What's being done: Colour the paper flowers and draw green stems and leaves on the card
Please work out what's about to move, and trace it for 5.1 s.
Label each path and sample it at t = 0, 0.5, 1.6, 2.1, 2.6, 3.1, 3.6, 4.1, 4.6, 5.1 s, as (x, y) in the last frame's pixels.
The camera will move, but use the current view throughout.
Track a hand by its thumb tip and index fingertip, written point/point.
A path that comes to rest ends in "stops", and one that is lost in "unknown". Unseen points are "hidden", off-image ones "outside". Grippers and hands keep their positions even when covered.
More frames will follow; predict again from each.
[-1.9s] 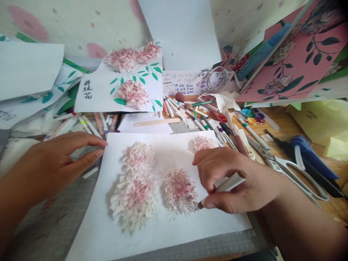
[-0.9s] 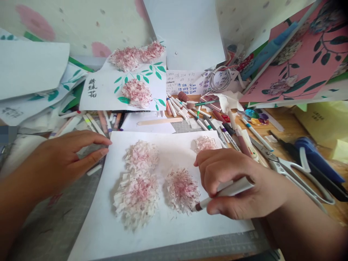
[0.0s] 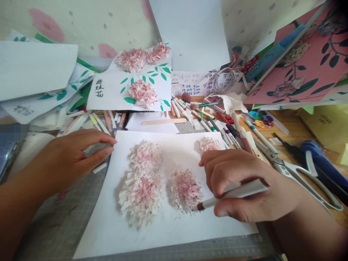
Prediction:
white marker with brown band: (231, 196) (221, 198) (218, 201) (218, 201) (220, 201) (219, 203) (220, 205) (218, 199) (228, 211) (226, 211)
right hand: (215, 214)/(229, 208) (203, 222)/(215, 213) (200, 222)/(212, 213) (199, 222)/(212, 213) (199, 218)/(214, 214) (198, 220)/(212, 215) (202, 221)/(218, 220) (201, 213)/(212, 211) (208, 229)/(228, 224) (206, 230)/(225, 225)

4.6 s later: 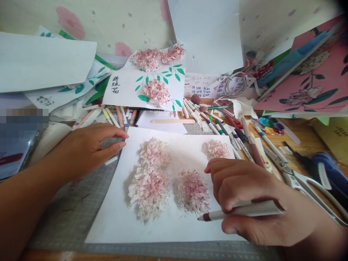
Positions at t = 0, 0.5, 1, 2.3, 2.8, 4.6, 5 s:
white marker with brown band: (240, 212) (237, 212) (235, 210) (251, 123) (248, 124) (258, 127) (199, 141)
small white marker cap: (111, 161) (111, 161) (111, 161) (111, 161) (111, 161) (106, 152) (124, 149)
right hand: (219, 228)/(239, 225) (216, 228)/(236, 226) (215, 222)/(234, 223) (233, 125)/(236, 116) (234, 122)/(235, 119) (260, 122)/(245, 116) (216, 141)/(212, 141)

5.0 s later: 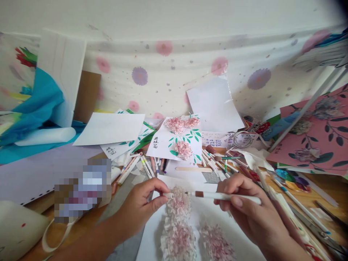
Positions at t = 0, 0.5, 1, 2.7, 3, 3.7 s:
white card with pink paper flowers: (200, 231) (200, 231) (200, 231) (200, 231) (200, 231) (209, 236)
white marker with brown band: (223, 196) (214, 207) (207, 218) hidden hidden hidden
small white marker cap: (167, 195) (173, 202) (174, 212) hidden hidden hidden
left hand: (167, 196)/(167, 195) (173, 203)/(172, 203) (176, 214)/(171, 217) unknown
right hand: (233, 198)/(231, 197) (214, 210)/(216, 211) (207, 225)/(206, 224) (281, 181)/(270, 178) (257, 188)/(245, 181) (240, 192)/(233, 196)

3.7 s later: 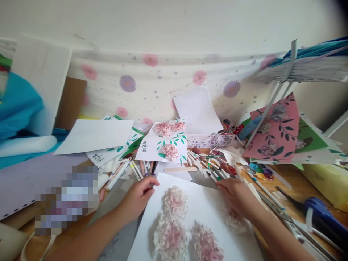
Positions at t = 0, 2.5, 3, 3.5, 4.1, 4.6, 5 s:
white card with pink paper flowers: (193, 226) (171, 193) (171, 193) (171, 193) (165, 195) (162, 197) (160, 197)
white marker with green band: hidden (226, 218) outside (247, 214) (229, 214) (223, 256) (242, 228)
small white cap of the green marker: hidden (203, 208) hidden hidden (173, 249) (172, 256) outside
right hand: (219, 185)/(215, 190) (245, 219)/(242, 225) outside (231, 198)/(229, 194) (217, 213)/(214, 197) (215, 236)/(207, 233) (221, 214)/(209, 202)

